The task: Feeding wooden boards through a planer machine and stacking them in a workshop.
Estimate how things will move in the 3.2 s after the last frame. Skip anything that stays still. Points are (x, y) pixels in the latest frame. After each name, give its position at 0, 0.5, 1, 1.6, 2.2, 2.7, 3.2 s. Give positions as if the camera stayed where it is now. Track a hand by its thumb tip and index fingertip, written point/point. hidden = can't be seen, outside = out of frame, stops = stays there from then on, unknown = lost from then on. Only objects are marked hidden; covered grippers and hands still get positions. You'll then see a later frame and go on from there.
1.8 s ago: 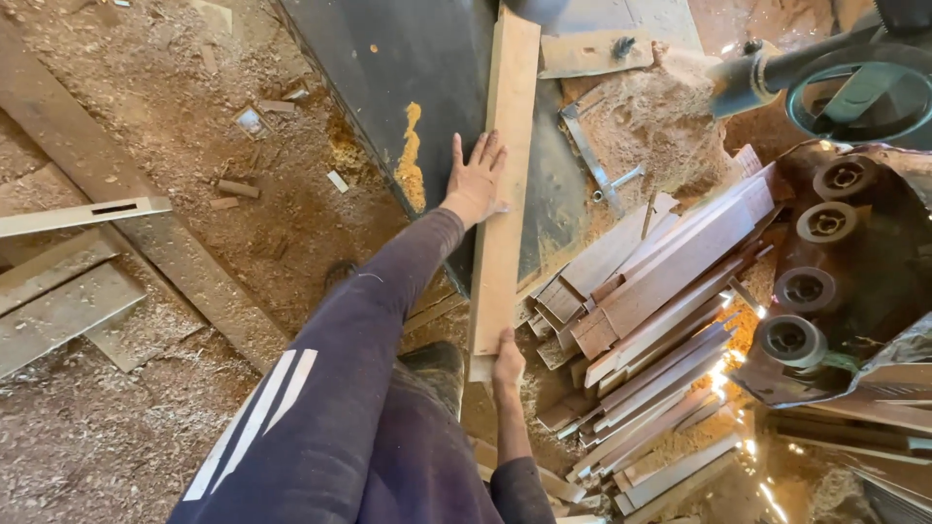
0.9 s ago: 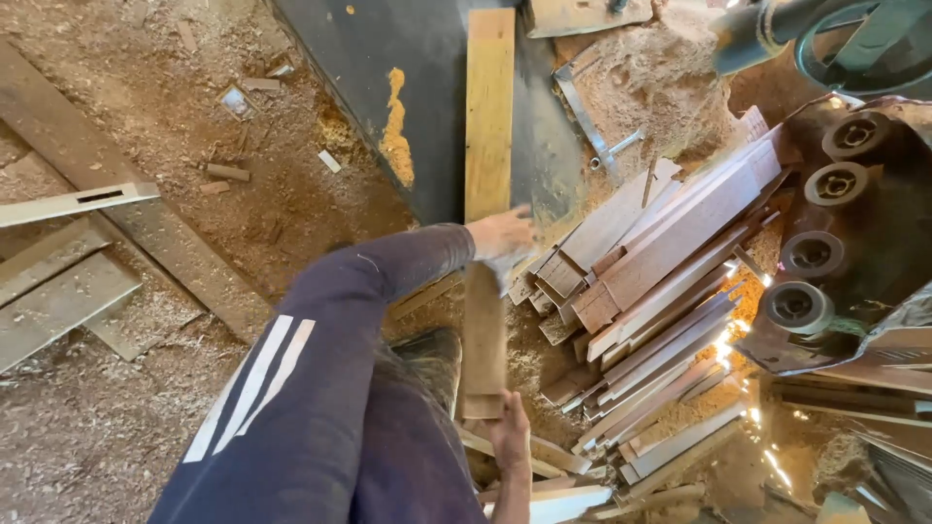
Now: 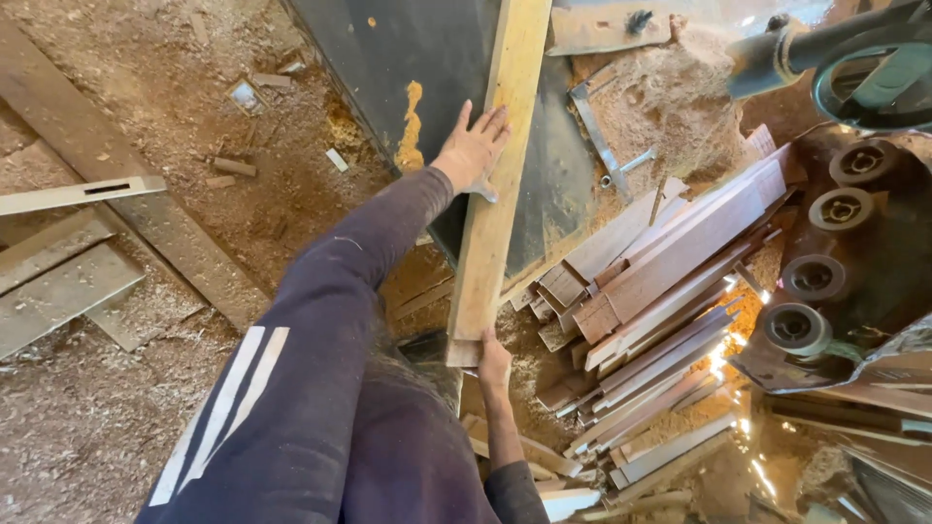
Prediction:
yellowish wooden board with tenon ends: (498, 167) (467, 198) (425, 276) (557, 368) (614, 396) (626, 412) (626, 412)
left hand: (496, 203)/(509, 128) (483, 265)/(491, 190) (553, 439)/(517, 393) outside/(633, 475) (727, 474)/(717, 434) (625, 452)/(618, 424) (695, 443)/(688, 433)
right hand: (486, 329)/(478, 339) (463, 391)/(456, 397) (466, 518)/(467, 518) outside outside (640, 476)/(626, 469) (621, 451)/(613, 451)

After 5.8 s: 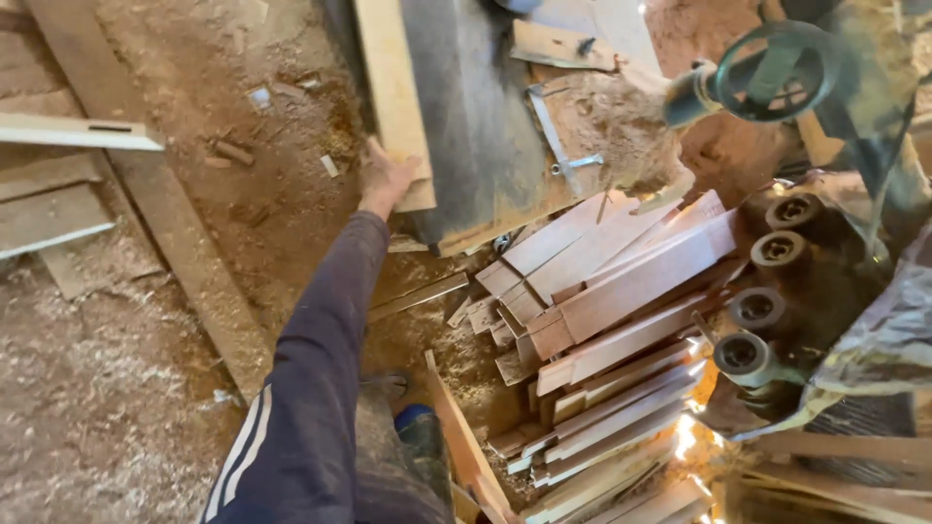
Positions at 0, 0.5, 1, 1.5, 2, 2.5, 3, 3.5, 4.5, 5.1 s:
long pale yellow board with orange stain: (390, 80) (372, 56) stops
light pinkish board with tenon ends: hidden (358, 337) (464, 252) (473, 210) (481, 180) (458, 158) (446, 230) (461, 232) (449, 154) (615, 376)
left hand: (419, 166)/(366, 142) (339, 288)/(345, 294) (484, 272)/(468, 246) (480, 228)/(486, 179) (487, 182)/(495, 140) (461, 154)/(480, 117) (414, 219)/(455, 210) (460, 229)/(471, 164) (447, 149)/(468, 90) (603, 365)/(634, 344)

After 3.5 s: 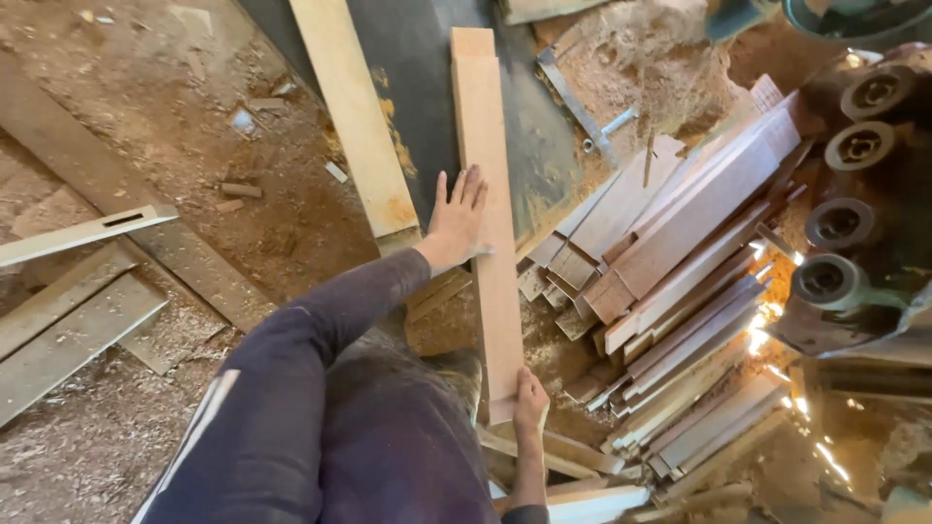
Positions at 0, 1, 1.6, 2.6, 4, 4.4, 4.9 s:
light pinkish board with tenon ends: (491, 226) (458, 150) (695, 357) (489, 168) (487, 207) (486, 160) (459, 157)
left hand: (497, 245)/(489, 170) (459, 162)/(462, 82) (688, 378)/(718, 353) (490, 181)/(478, 119) (496, 232)/(485, 163) (490, 182)/(480, 114) (456, 155)/(464, 88)
right hand: (523, 364)/(515, 372) (472, 297)/(462, 301) (651, 424)/(617, 391) (512, 310)/(508, 317) (529, 354)/(520, 367) (516, 307)/(511, 327) (471, 299)/(462, 324)

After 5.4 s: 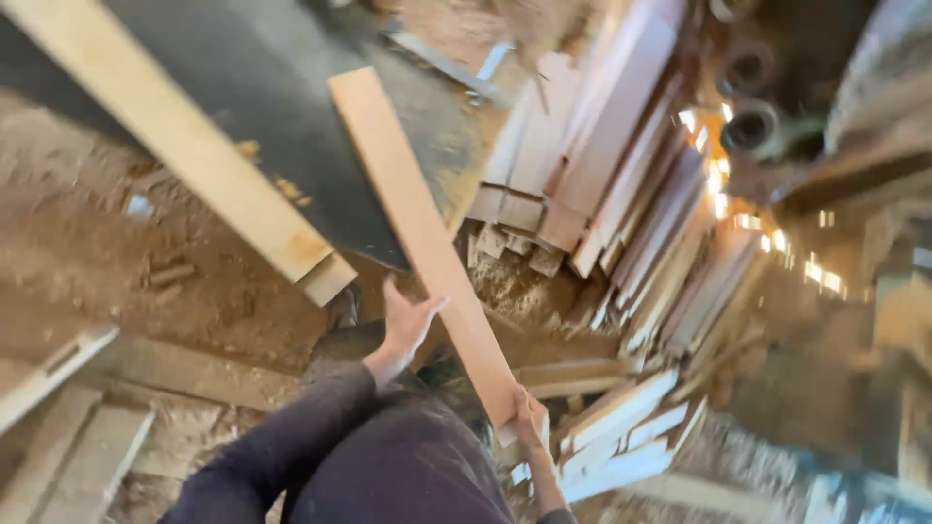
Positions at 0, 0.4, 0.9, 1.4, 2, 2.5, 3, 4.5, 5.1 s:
light pinkish board with tenon ends: (427, 250) (491, 309) (623, 315) (638, 295) (638, 295) hidden hidden hidden hidden
reddish-brown board with a greyish face: hidden hidden hidden hidden (668, 330) (710, 357) (604, 303) (373, 131) (385, 194)
left hand: (445, 298)/(407, 274) (529, 376)/(512, 362) (664, 353)/(647, 341) (647, 311)/(646, 296) (506, 337)/(502, 349) (735, 349)/(702, 342) (671, 350)/(651, 326) (400, 158)/(359, 103) (390, 285)/(404, 228)
right hand: (518, 386)/(515, 409) (524, 476)/(505, 489) (605, 443)/(590, 447) (647, 352)/(646, 357) (663, 340)/(663, 345) (714, 437)/(688, 437) (625, 429)/(627, 437) (441, 265)/(446, 287) (458, 335)/(451, 343)

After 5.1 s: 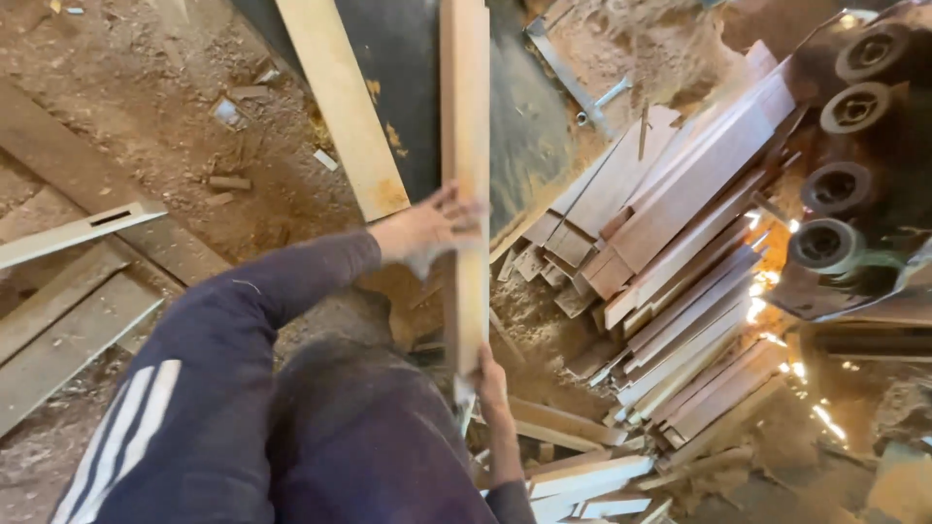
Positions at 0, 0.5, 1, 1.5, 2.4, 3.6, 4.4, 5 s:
reddish-brown board with a greyish face: (467, 189) (478, 199) (473, 145) (460, 142) (615, 187) (458, 124) (470, 203) (483, 147)
left hand: (447, 274)/(479, 226) (497, 244)/(484, 175) (478, 186)/(473, 108) (456, 183)/(461, 102) (594, 205)/(591, 194) (467, 126)/(463, 67) (486, 269)/(493, 230) (489, 179)/(480, 102)
right hand: (482, 345)/(470, 350) (526, 355)/(518, 363) (508, 301)/(500, 309) (485, 301)/(480, 309) (573, 377)/(564, 372) (473, 278)/(473, 284) (524, 370)/(492, 374) (521, 299)/(515, 307)

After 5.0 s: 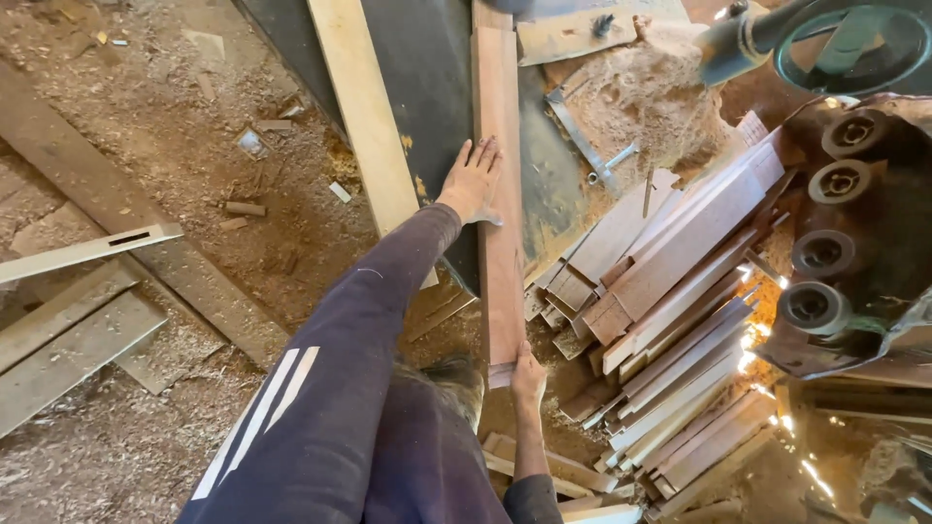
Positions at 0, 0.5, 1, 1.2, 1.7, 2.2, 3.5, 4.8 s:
long pale yellow board with orange stain: (366, 109) (366, 109) (366, 109) (366, 109) (366, 109) (366, 109) hidden (381, 183)
reddish-brown board with a greyish face: (499, 196) (481, 185) (468, 199) (474, 234) (550, 342) (562, 418) (764, 501) hidden
left hand: (504, 228)/(500, 157) (483, 202)/(490, 133) (472, 222)/(483, 145) (500, 265)/(476, 194) (566, 354)/(557, 301) (598, 339)/(602, 340) (811, 520)/(784, 479) (350, 248)/(359, 226)
right hand: (525, 342)/(518, 348) (491, 326)/(482, 336) (470, 346)/(463, 355) (460, 400)/(468, 419) (448, 496)/(451, 506) outside (437, 498)/(433, 492) (450, 350)/(442, 311)

